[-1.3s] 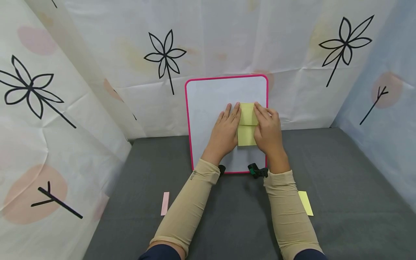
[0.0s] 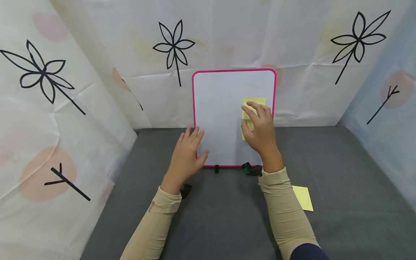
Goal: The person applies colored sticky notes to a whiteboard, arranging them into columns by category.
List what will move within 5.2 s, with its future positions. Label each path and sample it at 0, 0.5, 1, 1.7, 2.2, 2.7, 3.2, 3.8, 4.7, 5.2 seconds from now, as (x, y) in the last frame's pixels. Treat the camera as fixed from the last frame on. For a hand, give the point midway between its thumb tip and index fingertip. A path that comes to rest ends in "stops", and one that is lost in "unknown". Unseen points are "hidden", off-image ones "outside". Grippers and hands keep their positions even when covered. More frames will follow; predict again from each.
left hand: (204, 141) (175, 155) (164, 170) (165, 185) (167, 190) (168, 191) (168, 188) (166, 185) (167, 180) (165, 177)
right hand: (243, 113) (216, 125) (187, 152) (171, 183) (168, 191) (167, 193) (167, 193) (164, 185) (166, 180) (170, 177)

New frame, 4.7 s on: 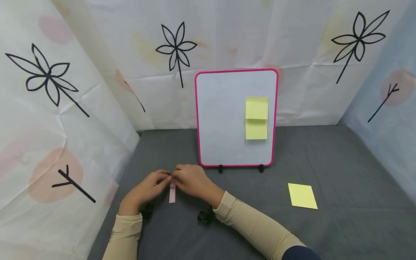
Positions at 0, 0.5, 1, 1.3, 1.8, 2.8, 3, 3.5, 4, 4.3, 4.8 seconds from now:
pad of narrow pink sticky notes: (172, 194) (173, 194) (174, 189) (175, 189) (176, 188) (176, 184) (176, 184) (178, 182) (175, 186) stops
narrow pink sticky note: (173, 184) (174, 183) (177, 178) (178, 177) (179, 175) (186, 159) (190, 147) (200, 136) (215, 125) (224, 120) (227, 119)
left hand: (171, 181) (170, 178) (175, 185) (176, 186) (176, 188) (176, 188) (176, 188) (177, 189) (185, 176) (195, 169) (216, 142)
right hand: (170, 181) (175, 178) (178, 173) (179, 173) (180, 171) (188, 156) (194, 145) (206, 136) (222, 126) (230, 121) (234, 121)

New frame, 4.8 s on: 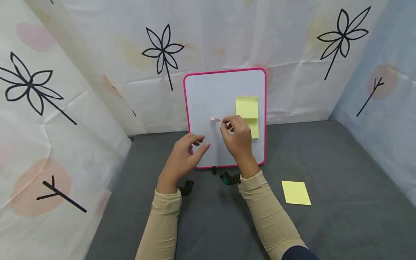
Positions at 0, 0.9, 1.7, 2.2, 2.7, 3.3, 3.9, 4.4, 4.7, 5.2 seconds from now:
narrow pink sticky note: (216, 120) (213, 124) (213, 128) stops
left hand: (206, 144) (209, 130) unknown
right hand: (223, 122) (218, 127) (214, 136) (216, 132) (215, 128) stops

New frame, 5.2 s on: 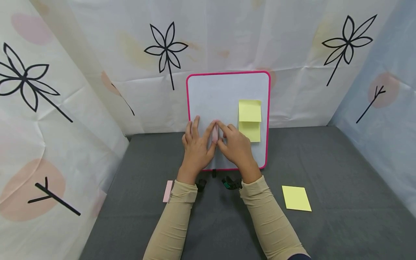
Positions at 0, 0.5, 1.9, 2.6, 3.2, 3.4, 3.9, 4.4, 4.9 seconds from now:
left hand: (215, 132) (214, 133) (175, 158) (167, 175) (164, 185) (165, 189) stops
right hand: (217, 130) (217, 130) (195, 149) (177, 166) (168, 183) (167, 187) (166, 193) stops

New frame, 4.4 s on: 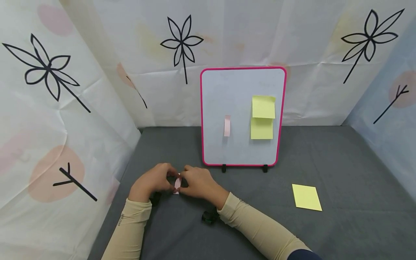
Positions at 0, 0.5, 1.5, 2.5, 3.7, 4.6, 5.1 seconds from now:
narrow pink sticky note: hidden (179, 180) (179, 177) (182, 174) (194, 147) (220, 119) (230, 105)
right hand: (177, 186) (177, 183) (179, 178) (184, 171) (198, 148) (224, 121) (236, 108)

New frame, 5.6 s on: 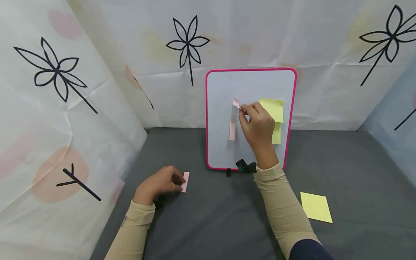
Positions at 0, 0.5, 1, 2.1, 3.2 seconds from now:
left hand: (182, 188) (193, 177) (213, 151) (235, 107) (233, 107)

